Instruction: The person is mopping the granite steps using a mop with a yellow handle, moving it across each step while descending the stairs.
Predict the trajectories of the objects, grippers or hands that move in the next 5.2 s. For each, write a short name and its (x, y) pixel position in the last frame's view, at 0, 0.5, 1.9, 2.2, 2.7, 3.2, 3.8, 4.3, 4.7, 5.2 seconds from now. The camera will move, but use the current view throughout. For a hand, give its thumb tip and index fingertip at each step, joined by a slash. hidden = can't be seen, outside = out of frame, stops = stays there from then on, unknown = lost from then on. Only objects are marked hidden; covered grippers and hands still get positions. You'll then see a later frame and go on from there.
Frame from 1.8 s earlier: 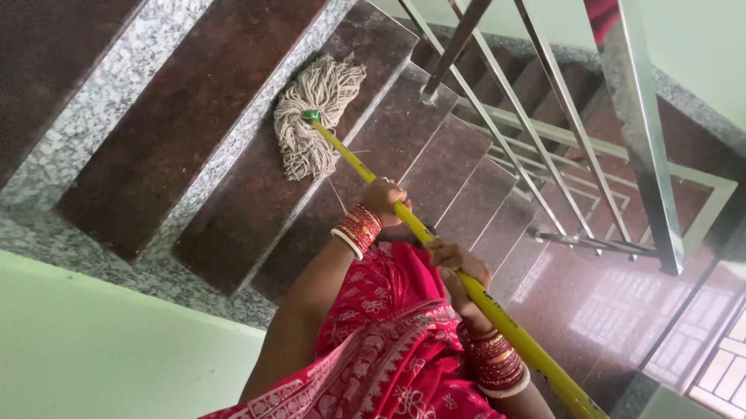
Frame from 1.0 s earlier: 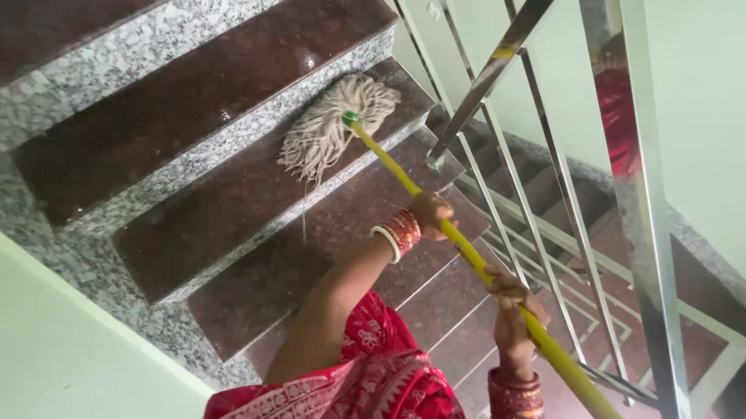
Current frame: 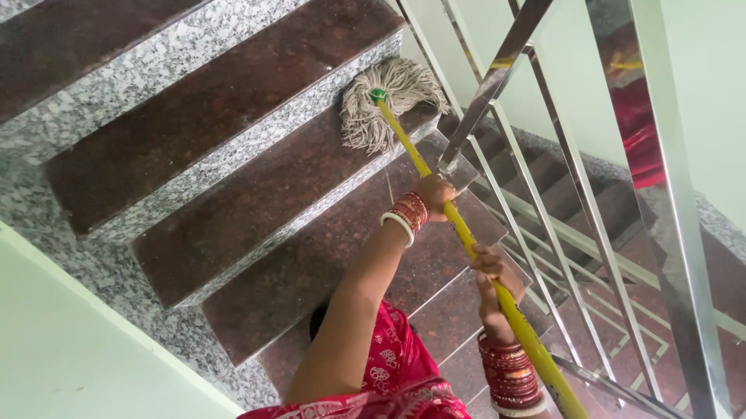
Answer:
string mop with yellow handle: (423, 170) (374, 230) (512, 240) (536, 226) (491, 211) (443, 227) (408, 272) (527, 266) (577, 245) (521, 219)
left hand: (453, 208)/(447, 202) (419, 248)/(406, 254) (565, 274)/(547, 270) (570, 264)/(559, 259) (520, 242)/(517, 237) (483, 247)/(471, 248) (456, 284)/(445, 285) (583, 296)/(565, 297) (612, 289)/(598, 280) (539, 255)/(534, 247)
right hand: (480, 271)/(478, 277) (469, 331)/(467, 335) (667, 375)/(656, 376) (678, 360)/(666, 361) (599, 323)/(597, 327) (544, 338)/(544, 339) (543, 378)/(537, 379) outside/(704, 415) outside/(734, 416) (632, 347)/(624, 350)

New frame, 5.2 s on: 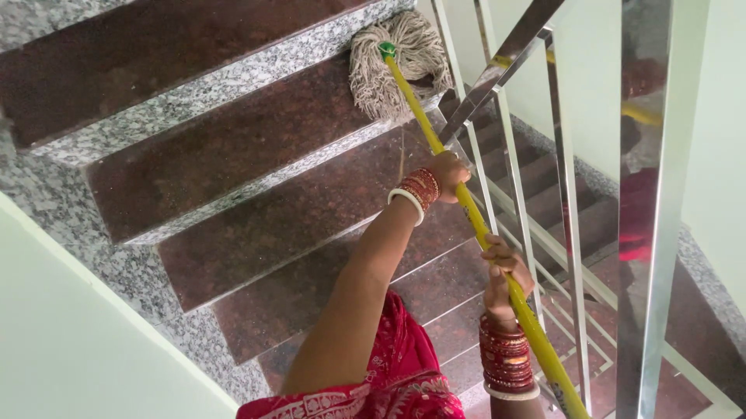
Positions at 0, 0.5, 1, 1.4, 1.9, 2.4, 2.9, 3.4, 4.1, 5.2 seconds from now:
string mop with yellow handle: (437, 148) (402, 156) (323, 192) (342, 208) (453, 213) (443, 190) (320, 202) (276, 231) (447, 189) (314, 187)
left hand: (457, 193)/(454, 185) (430, 195)/(427, 190) (373, 217)/(364, 217) (395, 232)/(387, 228) (500, 258)/(486, 248) (489, 228)/(479, 223) (371, 220)/(367, 214) (335, 235)/(327, 233) (505, 224)/(488, 217) (366, 205)/(363, 199)
right hand: (496, 264)/(492, 268) (461, 271)/(461, 275) (413, 298)/(413, 297) (455, 309)/(450, 308) (594, 341)/(580, 344) (558, 309)/(551, 310) (437, 274)/(434, 276) (401, 270)/(395, 270) (613, 282)/(595, 280) (432, 260)/(423, 258)

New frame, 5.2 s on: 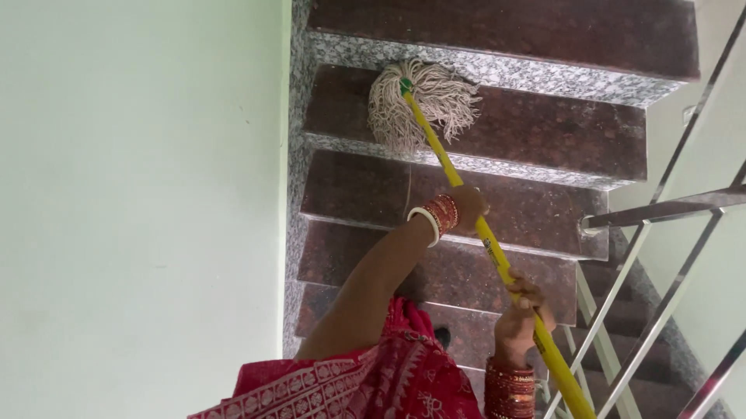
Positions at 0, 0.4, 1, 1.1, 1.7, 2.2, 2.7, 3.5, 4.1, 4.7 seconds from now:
string mop with yellow handle: (455, 179) (394, 177) (431, 217) (451, 223) (529, 256) (440, 184) (394, 164) (561, 239) (501, 176) (383, 141)
left hand: (474, 224)/(474, 217) (426, 217)/(423, 207) (469, 261)/(465, 250) (491, 274)/(486, 261) (557, 316)/(546, 305) (469, 225)/(468, 217) (433, 201)/(430, 196) (605, 303)/(591, 293) (539, 234)/(537, 222) (429, 182)/(424, 177)
right hand: (529, 304)/(516, 297) (484, 274)/(475, 273) (559, 348)/(544, 345) (581, 366)/(566, 366) outside/(628, 411) (544, 301)/(532, 296) (483, 270)/(476, 275) outside (605, 322)/(593, 323) (481, 251)/(481, 261)

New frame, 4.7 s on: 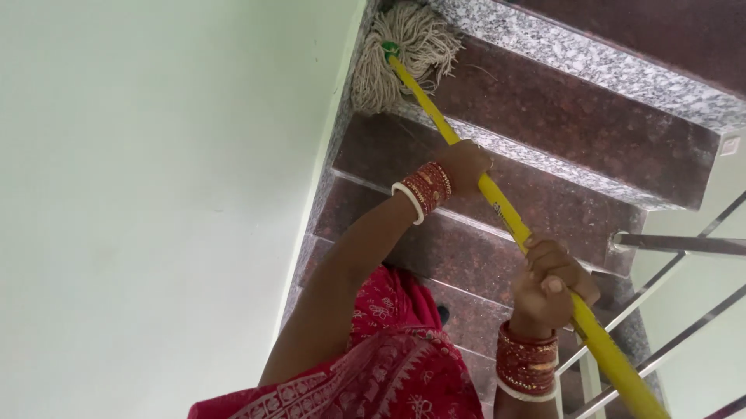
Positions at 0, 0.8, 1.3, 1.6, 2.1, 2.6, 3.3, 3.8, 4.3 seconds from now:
string mop with yellow handle: (451, 137) (519, 289) (532, 338) (519, 299) (528, 253) (573, 268) (608, 255) (618, 199) (618, 230)
left hand: (486, 185)/(482, 178) (542, 360)/(531, 342) (538, 408)/(528, 388) (515, 349)/(508, 339) (514, 299)/(505, 290) (577, 333)/(558, 317) (585, 316)/(572, 300) (589, 248)/(590, 240) (589, 282)/(579, 273)
right hand: (552, 279)/(547, 288) outside outside outside (556, 400)/(543, 404) outside (620, 415)/(604, 418) (634, 314)/(619, 322) (641, 367)/(617, 368)

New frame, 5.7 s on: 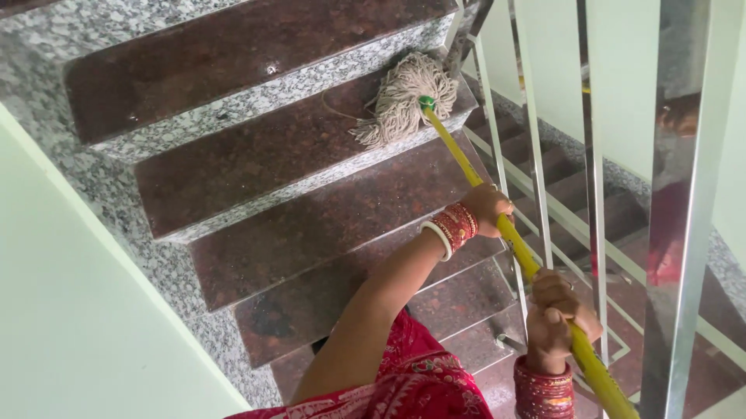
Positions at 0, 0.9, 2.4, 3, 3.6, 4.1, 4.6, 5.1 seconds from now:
string mop with yellow handle: (474, 179) (277, 198) (420, 187) (331, 244) (416, 224) (274, 164) (247, 193) (316, 210)
left hand: (509, 223)/(503, 220) (348, 217)/(337, 218) (466, 224)/(460, 220) (398, 266)/(392, 259) (478, 259)/(469, 249) (344, 176)/(336, 169) (323, 201)/(317, 198) (389, 229)/(384, 220)
right hand: (549, 309)/(549, 317) (379, 309)/(388, 312) (521, 323)/(519, 326) (499, 338)/(492, 343) (609, 334)/(593, 339) (414, 200)/(411, 214) (372, 254)/(379, 261) (471, 279)/(470, 293)

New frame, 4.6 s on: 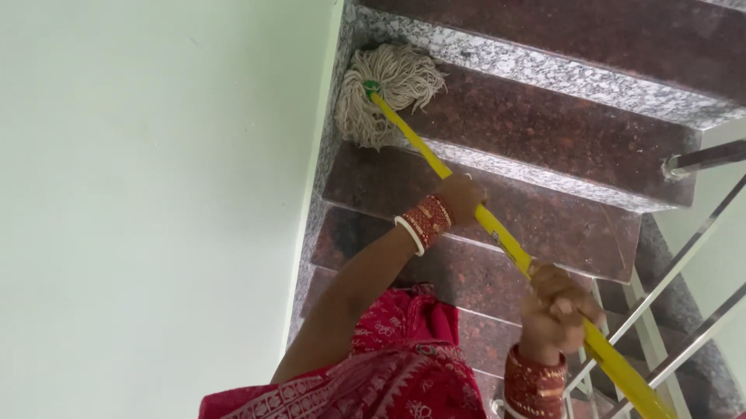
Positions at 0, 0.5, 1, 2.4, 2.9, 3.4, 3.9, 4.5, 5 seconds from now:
string mop with yellow handle: (443, 171) (482, 221) (447, 132) (406, 186) (525, 227) (500, 200) (397, 147) (499, 222) (581, 265)
left hand: (480, 215)/(476, 209) (527, 279)/(524, 267) (485, 174)/(484, 168) (447, 221)/(447, 218) (563, 290)/(556, 274) (526, 259)/(529, 249) (434, 188)/(433, 184) (531, 276)/(524, 262) (604, 330)/(603, 323)
right hand: (562, 307)/(555, 314) (637, 392)/(616, 400) (552, 253)/(546, 265) (510, 312)/(508, 321) outside (586, 382)/(583, 382) (474, 277)/(480, 285) (625, 402)/(614, 402) outside

